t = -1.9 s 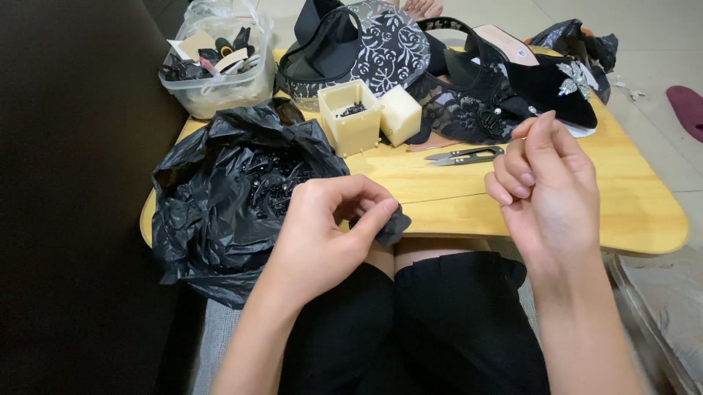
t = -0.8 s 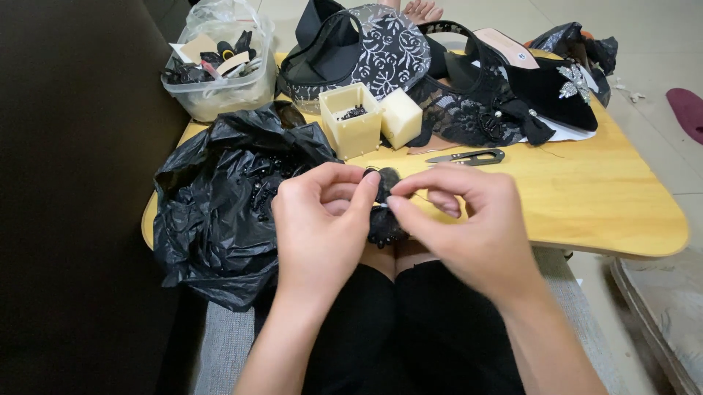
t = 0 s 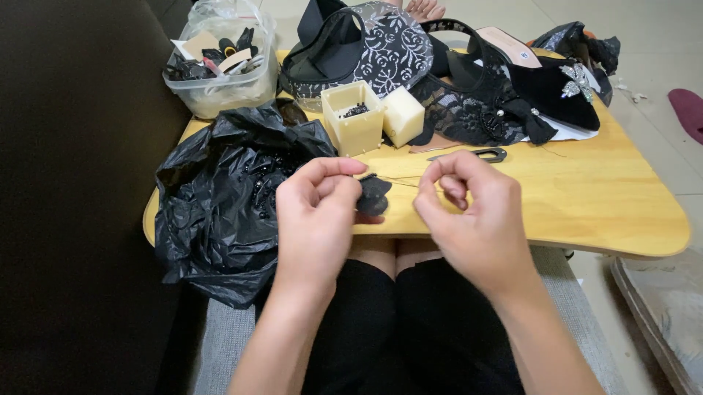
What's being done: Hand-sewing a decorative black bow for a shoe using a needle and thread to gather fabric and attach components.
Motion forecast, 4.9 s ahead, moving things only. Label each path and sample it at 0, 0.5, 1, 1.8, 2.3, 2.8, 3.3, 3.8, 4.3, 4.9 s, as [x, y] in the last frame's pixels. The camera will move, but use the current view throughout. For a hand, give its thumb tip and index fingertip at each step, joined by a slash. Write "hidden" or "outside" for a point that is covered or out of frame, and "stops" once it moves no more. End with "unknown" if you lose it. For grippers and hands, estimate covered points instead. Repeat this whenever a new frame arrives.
black beaded fabric bow: [366, 197] [341, 220] [368, 236] [365, 164] [373, 167] [364, 162] [368, 164] [381, 171] stops
sewing needle with black thread: [418, 184] [473, 161] [390, 214] [422, 168] [422, 174] [416, 178] [413, 180] [429, 165] [425, 176] [425, 176]
left hand: [353, 183]/[365, 174] [346, 199]/[352, 181] [374, 222]/[380, 194] [397, 167]/[397, 172] [405, 173]/[408, 190] [395, 167]/[400, 181] [400, 172]/[403, 172] [413, 183]/[414, 184] [415, 185]/[417, 191] [417, 185]/[419, 195]
right hand: [426, 186]/[430, 198] [482, 162]/[484, 169] [392, 215]/[403, 246] [435, 172]/[433, 167] [437, 177]/[425, 170] [424, 189]/[417, 191] [420, 190]/[415, 198] [436, 170]/[437, 172] [432, 175]/[428, 175] [428, 179]/[427, 178]

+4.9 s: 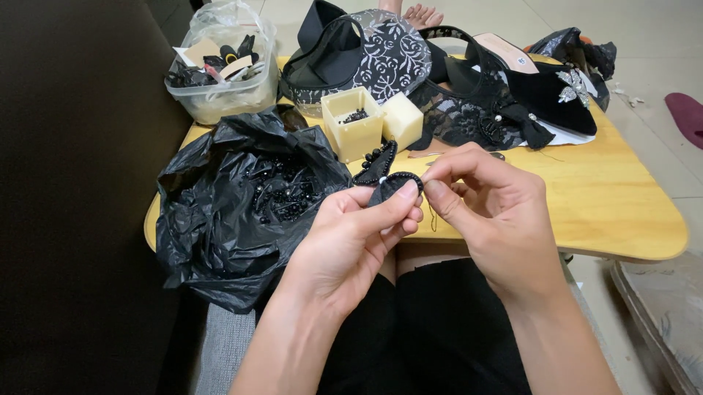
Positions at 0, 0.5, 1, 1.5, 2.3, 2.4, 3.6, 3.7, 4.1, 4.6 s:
black beaded fabric bow: [383, 180] [381, 179] [376, 180] [375, 178] [334, 184] [340, 186] [365, 202] [365, 199] stops
sewing needle with black thread: [423, 182] [420, 180] [416, 181] [414, 184] [494, 151] [464, 160] [403, 211] [402, 211] [402, 199] [402, 203]
left hand: [415, 191]/[417, 200] [413, 189]/[416, 196] [408, 189]/[411, 194] [407, 190]/[410, 195] [366, 195]/[358, 197] [370, 197]/[365, 201] [392, 216]/[390, 222] [393, 213]/[392, 219] [387, 202]/[390, 210] [390, 206]/[391, 213]
right hand: [426, 185]/[425, 184] [421, 187]/[421, 174] [416, 186]/[409, 179] [420, 185]/[401, 174] [503, 147]/[501, 151] [472, 162]/[465, 166] [416, 199]/[406, 204] [413, 201]/[405, 206] [414, 194]/[409, 194] [416, 196]/[406, 197]

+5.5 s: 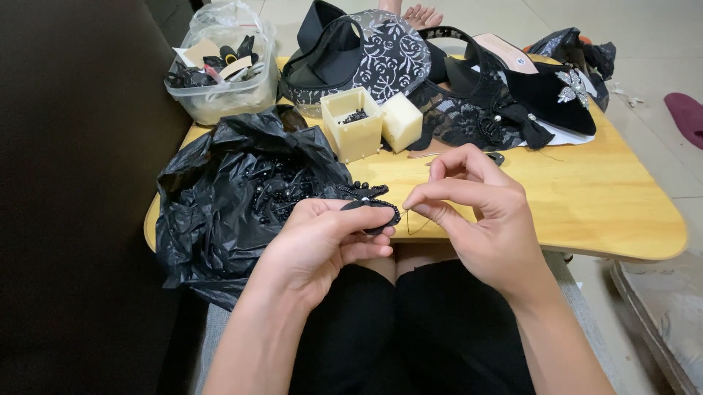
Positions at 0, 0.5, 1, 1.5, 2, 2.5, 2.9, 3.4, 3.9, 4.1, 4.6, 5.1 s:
black beaded fabric bow: [366, 202] [365, 198] [357, 192] [338, 180] [173, 165] [321, 184] [361, 206] [377, 266] [365, 265] [385, 270] [392, 245] [385, 236]
sewing needle with black thread: [403, 212] [401, 208] [395, 195] [380, 197] [374, 190] [367, 183] [375, 191] [385, 200] [394, 210] [410, 207] [409, 200] [401, 197]
left hand: [391, 213]/[394, 218] [392, 208]/[393, 220] [387, 202]/[388, 207] [378, 182]/[372, 174] [219, 149]/[209, 154] [359, 176]/[351, 173] [324, 168]/[362, 181] [390, 231]/[382, 237] [380, 230]/[384, 231] [400, 234]/[404, 233] [404, 211]/[404, 208] [384, 202]/[381, 196]
right hand: [413, 201]/[404, 200] [407, 205]/[401, 200] [402, 196]/[393, 186] [384, 200]/[378, 211] [405, 245]/[418, 265] [367, 188]/[362, 194] [403, 185]/[402, 205] [387, 226]/[397, 247] [410, 193]/[417, 214] [421, 185]/[427, 204] [413, 189]/[424, 211] [419, 189]/[432, 213]

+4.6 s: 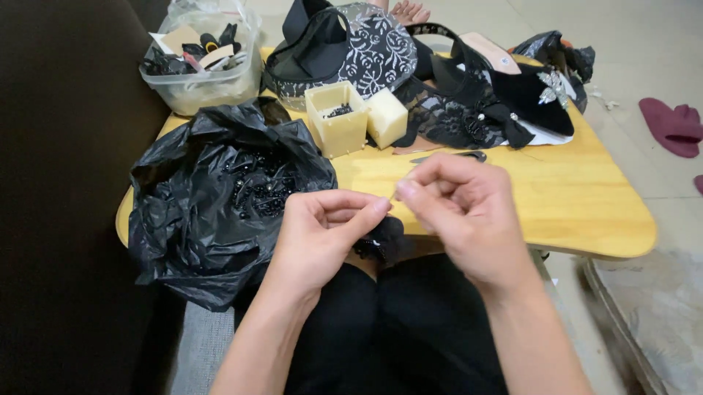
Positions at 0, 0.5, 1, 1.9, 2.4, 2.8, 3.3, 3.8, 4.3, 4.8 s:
black beaded fabric bow: [376, 241] [369, 231] [375, 252] [294, 230] [305, 242] [334, 254] [319, 204] [373, 185] stops
sewing needle with black thread: [393, 196] [385, 194] [398, 205] [529, 141] [534, 124] [512, 94] [515, 94] [469, 116] [286, 190] [273, 210]
left hand: [388, 208]/[388, 205] [368, 198]/[366, 192] [386, 219]/[385, 214] [300, 190]/[298, 184] [322, 202]/[321, 196] [340, 248]/[342, 200] [320, 192]/[304, 168] [388, 170]/[355, 144] [224, 207]/[227, 192] [266, 226]/[229, 184]
right hand: [397, 185]/[407, 207] [403, 186]/[415, 210] [410, 190]/[423, 215] [534, 144]/[525, 150] [533, 132]/[522, 149] [512, 100]/[501, 116] [517, 102]/[506, 116] [482, 113]/[471, 126] [291, 189]/[285, 182] [280, 208]/[272, 205]

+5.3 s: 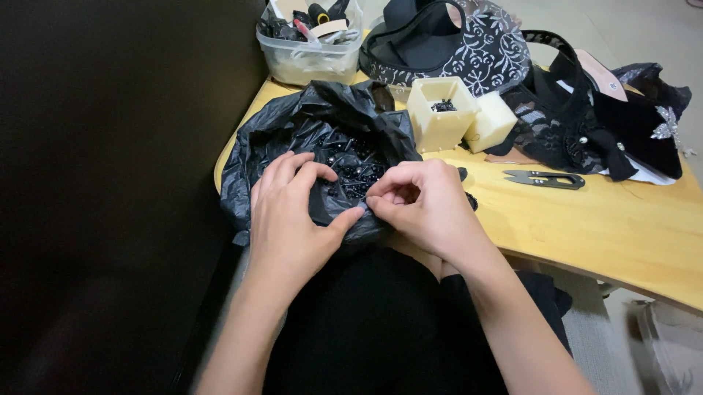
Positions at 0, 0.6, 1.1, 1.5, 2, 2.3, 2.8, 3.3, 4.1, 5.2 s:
left hand: [355, 213]/[335, 184] [357, 214]/[334, 185] [356, 214]/[333, 184] [357, 214]/[332, 184] [357, 214]/[331, 183] [357, 213]/[331, 183] [357, 225]/[333, 188] stops
right hand: [373, 204]/[365, 203] [371, 206]/[360, 189] [371, 200]/[357, 191] [372, 205]/[360, 200] [370, 207]/[354, 193] [368, 201]/[354, 191] [376, 209]/[366, 205] stops

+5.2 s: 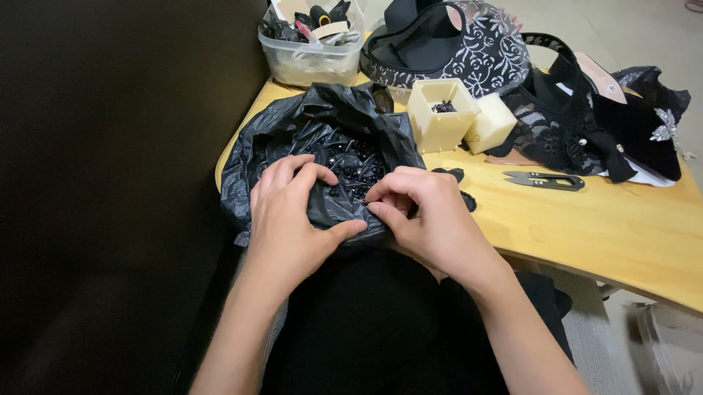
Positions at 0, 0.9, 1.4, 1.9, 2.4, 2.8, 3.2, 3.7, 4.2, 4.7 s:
black beaded fabric bow: [460, 189] [460, 189] [460, 189] [460, 189] [460, 189] [460, 189] [460, 189] [459, 239] [436, 217] [426, 243]
sewing needle with black thread: [364, 203] [363, 204] [363, 206] [362, 206] [362, 201] [442, 139] [485, 143] [700, 117] [626, 144] [494, 158]
left hand: [357, 228]/[334, 190] [358, 228]/[335, 189] [357, 228]/[334, 189] [358, 228]/[335, 188] [358, 229]/[335, 189] [438, 147]/[448, 141] [492, 161]/[494, 175] [476, 185]/[471, 208] [466, 179]/[466, 197] [478, 198]/[487, 210]
right hand: [374, 208]/[366, 207] [372, 208]/[358, 200] [373, 211]/[360, 205] [374, 211]/[360, 206] [372, 204]/[358, 199] [442, 150]/[461, 151] [496, 153]/[483, 143] [695, 121]/[675, 131] [630, 142]/[621, 152] [506, 159]/[466, 159]

